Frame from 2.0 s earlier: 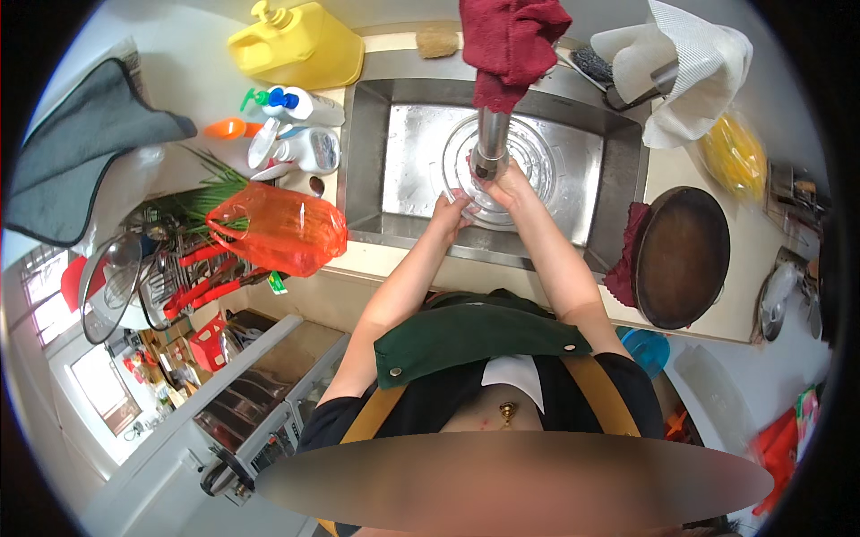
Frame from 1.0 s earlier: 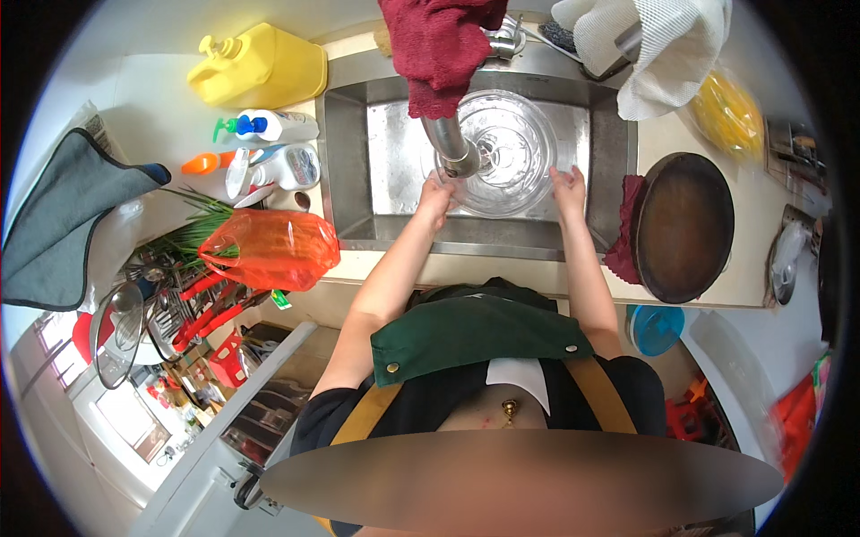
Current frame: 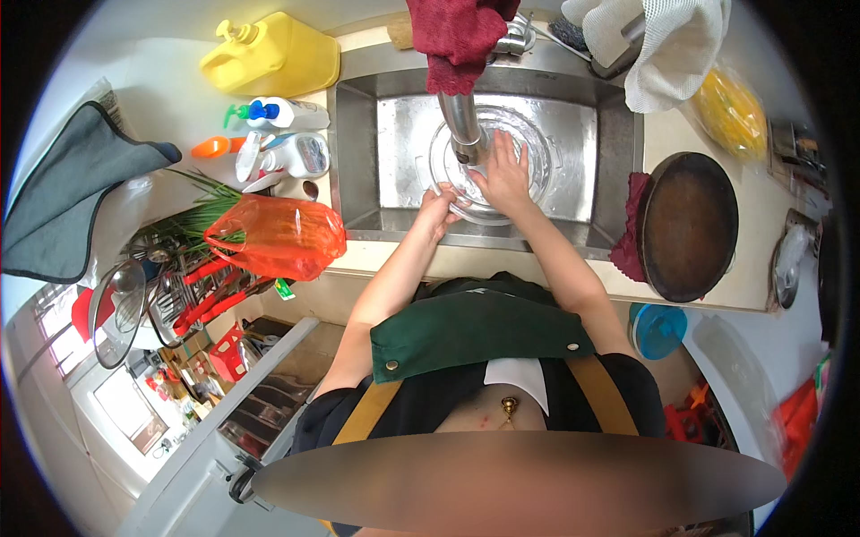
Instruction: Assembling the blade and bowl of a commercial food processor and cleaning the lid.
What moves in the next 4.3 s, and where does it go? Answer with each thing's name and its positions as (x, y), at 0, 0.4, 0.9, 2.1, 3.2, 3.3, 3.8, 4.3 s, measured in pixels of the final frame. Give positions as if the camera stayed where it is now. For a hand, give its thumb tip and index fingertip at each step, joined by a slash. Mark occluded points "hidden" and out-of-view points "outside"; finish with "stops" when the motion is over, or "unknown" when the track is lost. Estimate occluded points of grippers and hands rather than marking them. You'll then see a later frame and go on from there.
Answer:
clear round food processor lid: (489, 164) (501, 162) (539, 148) (499, 151) (504, 160) (500, 164) (497, 159) (452, 153)
left hand: (454, 196)/(457, 188) (458, 196)/(462, 185) (486, 170)/(493, 158) (451, 172)/(452, 169) (515, 180)/(515, 141) (514, 184)/(525, 152) (506, 169)/(478, 127) (481, 211)/(479, 167)
right hand: (480, 175)/(486, 147) (519, 175)/(537, 144) (585, 175)/(581, 172) (543, 187)/(549, 172) (534, 194)/(534, 185) (535, 194)/(535, 184) (537, 193)/(545, 173) (498, 184)/(497, 166)

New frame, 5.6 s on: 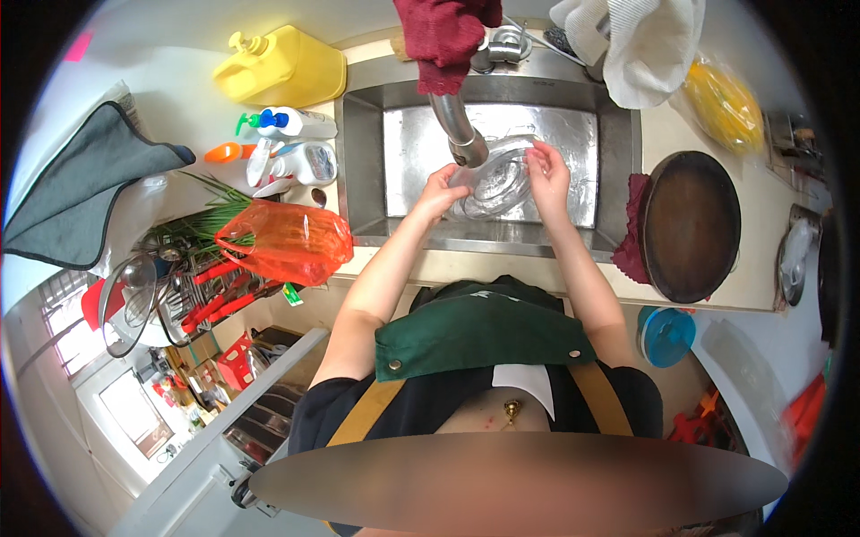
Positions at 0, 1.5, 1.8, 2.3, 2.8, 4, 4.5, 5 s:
clear round food processor lid: (494, 177) (518, 166) (503, 161) (482, 155) (484, 154) (501, 157) (507, 156) (502, 161)
tan scrubbing sponge: (398, 46) (528, 152) (508, 152) (490, 133) (479, 189) (489, 177) (489, 133) (510, 100)
left hand: (471, 193)/(472, 172) (472, 171)/(473, 164) (463, 165)/(462, 154) (445, 158)/(442, 148) (444, 156)/(442, 149) (470, 160)/(466, 151) (477, 167)/(474, 150) (474, 175)/(470, 155)
right hand: (527, 153)/(531, 144) (524, 162)/(528, 154) (515, 161)/(509, 155) (496, 158)/(498, 158) (499, 200)/(486, 191) (491, 172)/(490, 170) (486, 156)/(479, 144) (512, 117)/(512, 105)

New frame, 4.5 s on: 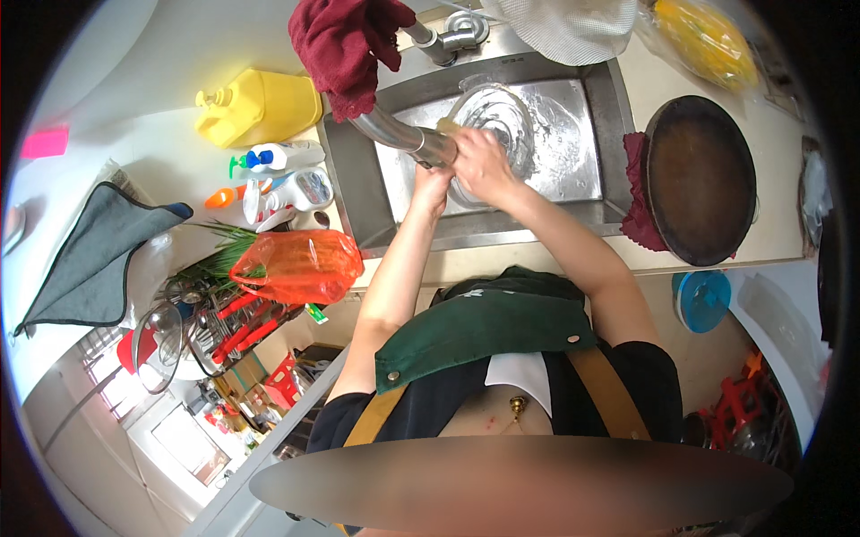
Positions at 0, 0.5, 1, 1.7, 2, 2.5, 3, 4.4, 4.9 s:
tan scrubbing sponge: (449, 129) (467, 89) (442, 115) (538, 159) (546, 141) (589, 130) (450, 128) (474, 162) (468, 143)
left hand: (459, 162)/(452, 146) (456, 171)/(449, 152) (449, 175)/(444, 157) (488, 211)/(488, 201) (429, 173)/(397, 167) (439, 176)/(440, 159) (451, 177)/(449, 165) (415, 150)/(443, 152) (414, 154)/(436, 154)
right hand: (461, 151)/(450, 140) (482, 104)/(479, 92) (469, 128)/(455, 118) (522, 167)/(533, 156) (540, 154)/(553, 131) (575, 124)/(582, 123) (476, 139)/(461, 133) (469, 172)/(466, 160) (490, 154)/(480, 139)

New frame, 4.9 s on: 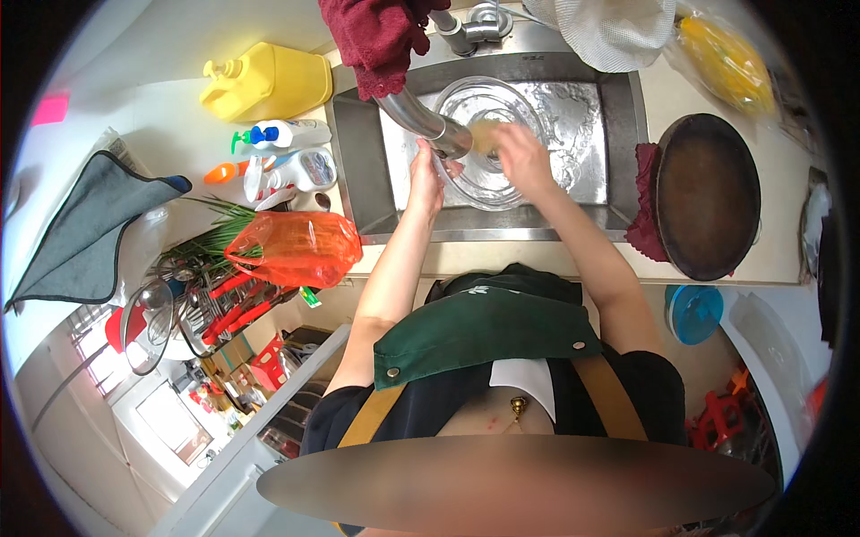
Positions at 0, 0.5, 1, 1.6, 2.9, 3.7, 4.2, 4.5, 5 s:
tan scrubbing sponge: (482, 136) (456, 116) (472, 103) (489, 90) (526, 158) (532, 138) (527, 128) (524, 122) (496, 198)
left hand: (426, 142)/(447, 143) (428, 135)/(445, 132) (424, 141)/(442, 139) (423, 156)/(430, 143) (423, 157)/(433, 149) (417, 150)/(429, 142) (429, 154)/(440, 150) (417, 148)/(433, 141) (447, 141)/(457, 141)
right hand: (504, 149)/(496, 133) (474, 129)/(466, 117) (466, 136)/(456, 126) (505, 96)/(495, 89) (527, 161)/(532, 157) (536, 141)/(538, 134) (465, 122)/(459, 116) (528, 126)/(526, 121) (505, 198)/(500, 201)

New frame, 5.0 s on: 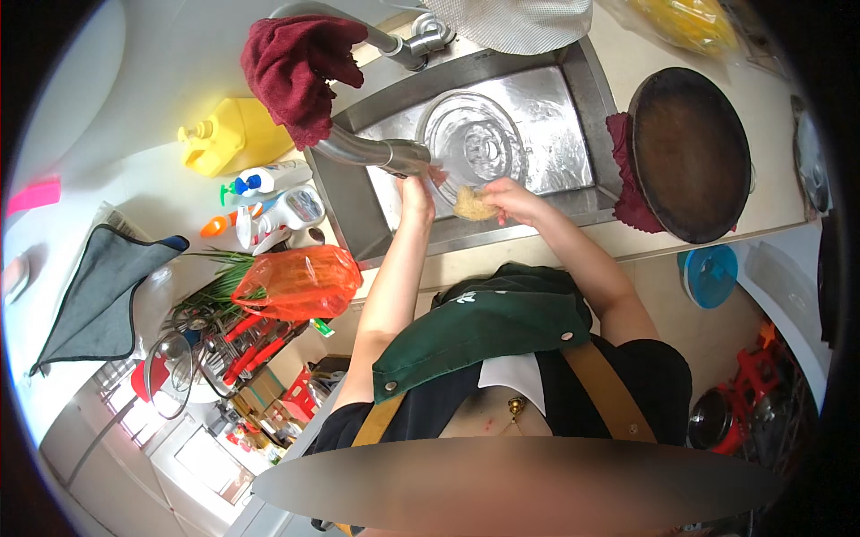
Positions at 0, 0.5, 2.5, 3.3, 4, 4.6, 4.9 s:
clear round food processor lid: (470, 149) (474, 146) (372, 183) (359, 200) (315, 213) (255, 281) (263, 285)
tan scrubbing sponge: (473, 204) (527, 187) hidden (334, 79) stops
left hand: (416, 158)/(427, 155) (424, 146)/(433, 148) (367, 217)/(345, 198) (358, 235)/(336, 222) (317, 260)/(287, 241) (285, 336)/(233, 320) (291, 338)/(241, 322)
right hand: (483, 201)/(480, 205) (536, 177)/(533, 180) (539, 158)/(540, 150) (380, 81)/(381, 83) (542, 199)/(543, 191) stops

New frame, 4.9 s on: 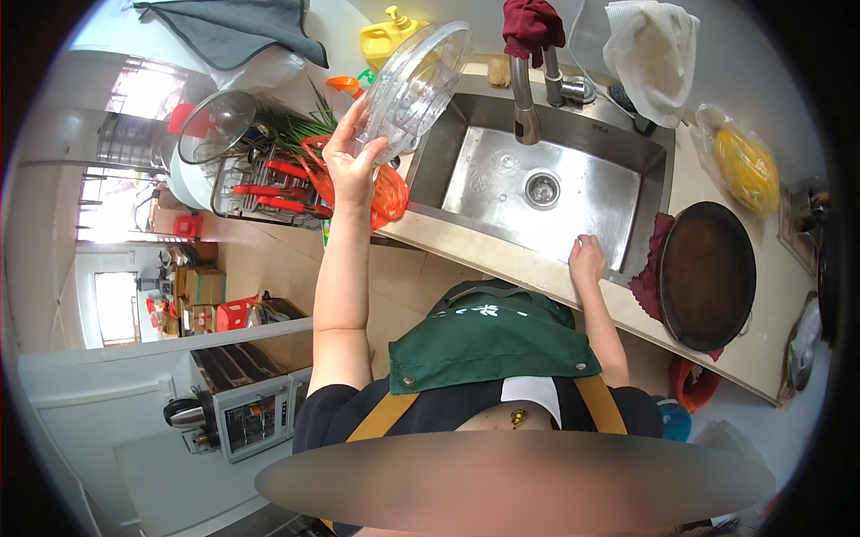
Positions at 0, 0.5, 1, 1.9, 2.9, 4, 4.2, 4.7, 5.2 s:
clear round food processor lid: (413, 91) (448, 136) (423, 106) (498, 181) hidden outside outside outside outside
left hand: (384, 143)/(365, 101) (428, 165)/(415, 135) (369, 135)/(373, 128) (478, 202)/(497, 185) (546, 394)/(556, 382) outside outside outside outside
right hand: (579, 243)/(581, 241) (579, 243)/(580, 242) (579, 244)/(580, 247) (535, 403)/(546, 409) (373, 443)/(371, 439) (374, 467)/(372, 463) (367, 463)/(365, 457) (348, 530)/(349, 525) outside

